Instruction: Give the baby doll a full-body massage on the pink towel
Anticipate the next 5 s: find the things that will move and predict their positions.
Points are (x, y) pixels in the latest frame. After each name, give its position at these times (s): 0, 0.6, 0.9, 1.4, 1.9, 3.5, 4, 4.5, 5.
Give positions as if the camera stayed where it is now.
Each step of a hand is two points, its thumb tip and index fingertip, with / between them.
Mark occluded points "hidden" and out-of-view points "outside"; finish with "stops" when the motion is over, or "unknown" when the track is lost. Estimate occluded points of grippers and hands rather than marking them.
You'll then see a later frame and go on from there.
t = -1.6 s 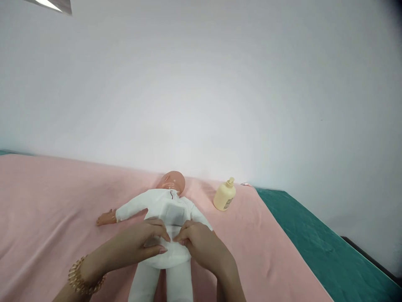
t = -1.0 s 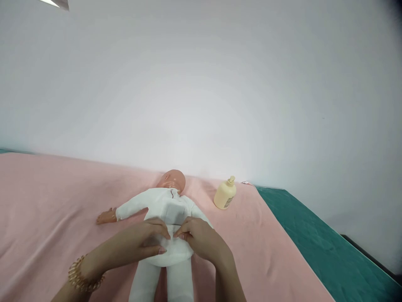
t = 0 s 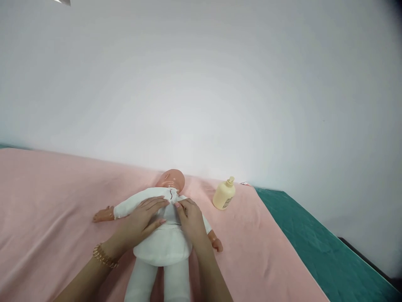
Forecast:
left hand: (163, 218)/(169, 204) (167, 218)/(170, 201) (169, 220)/(171, 205) (168, 218)/(170, 201) (168, 218)/(170, 198) (154, 250)/(163, 256) (154, 256)/(163, 251) (154, 245)/(164, 243) (164, 231)/(164, 237)
right hand: (178, 203)/(173, 208) (177, 202)/(173, 205) (175, 203)/(170, 208) (174, 203)/(170, 198) (173, 203)/(170, 196) unknown

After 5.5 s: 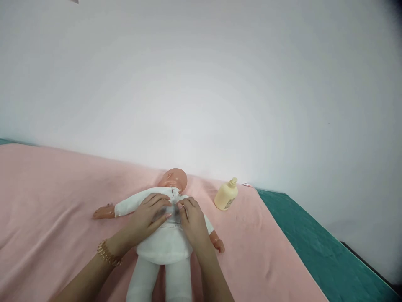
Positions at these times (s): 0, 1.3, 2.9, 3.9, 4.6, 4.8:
left hand: (170, 213)/(172, 210) (170, 216)/(171, 200) unknown
right hand: (182, 205)/(176, 211) (176, 203)/(173, 197) unknown

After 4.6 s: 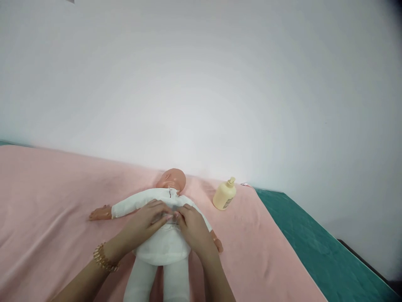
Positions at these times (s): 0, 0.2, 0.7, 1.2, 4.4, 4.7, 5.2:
left hand: (170, 216)/(171, 217) (169, 214)/(170, 203) (169, 213)/(171, 204) (169, 213)/(171, 203) (164, 222)/(164, 231) (167, 209)/(168, 212) (170, 214)/(172, 208)
right hand: (177, 213)/(174, 223) (177, 204)/(173, 206) (175, 204)/(171, 203) (173, 205)/(170, 203) (178, 224)/(172, 235) (178, 205)/(175, 211) (173, 204)/(170, 210)

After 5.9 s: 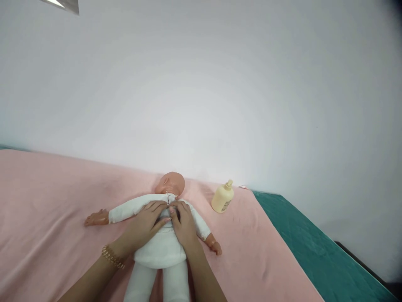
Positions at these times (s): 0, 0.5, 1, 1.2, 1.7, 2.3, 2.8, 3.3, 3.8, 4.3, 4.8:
left hand: (169, 218)/(171, 207) (168, 218)/(170, 205) (169, 254)/(171, 257) (161, 269)/(168, 265) (162, 252)/(168, 254) (165, 236)/(167, 244) (164, 229)/(166, 238) (165, 212)/(163, 219) (168, 217)/(169, 213) (168, 216)/(169, 207) (168, 216)/(170, 205)
right hand: (172, 208)/(168, 207) (170, 210)/(168, 203) (177, 246)/(169, 261) (177, 246)/(168, 265) (179, 240)/(172, 253) (177, 232)/(166, 245) (175, 229)/(168, 240) (176, 209)/(172, 216) (170, 210)/(166, 214) (170, 211)/(166, 208) (170, 211)/(167, 203)

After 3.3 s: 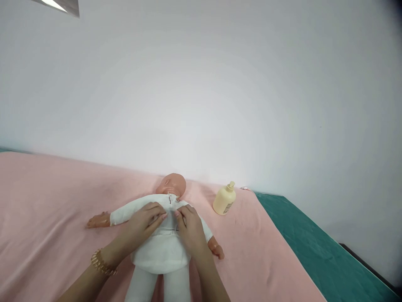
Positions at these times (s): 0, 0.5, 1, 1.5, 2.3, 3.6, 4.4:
left hand: (166, 215)/(164, 222) (169, 220)/(170, 215) (169, 219)/(170, 210) (169, 219)/(171, 208) (171, 268)/(171, 273) (153, 256)/(163, 248) (159, 248)/(166, 244)
right hand: (177, 211)/(173, 219) (171, 212)/(167, 217) (171, 213)/(167, 210) (171, 214)/(168, 205) unknown

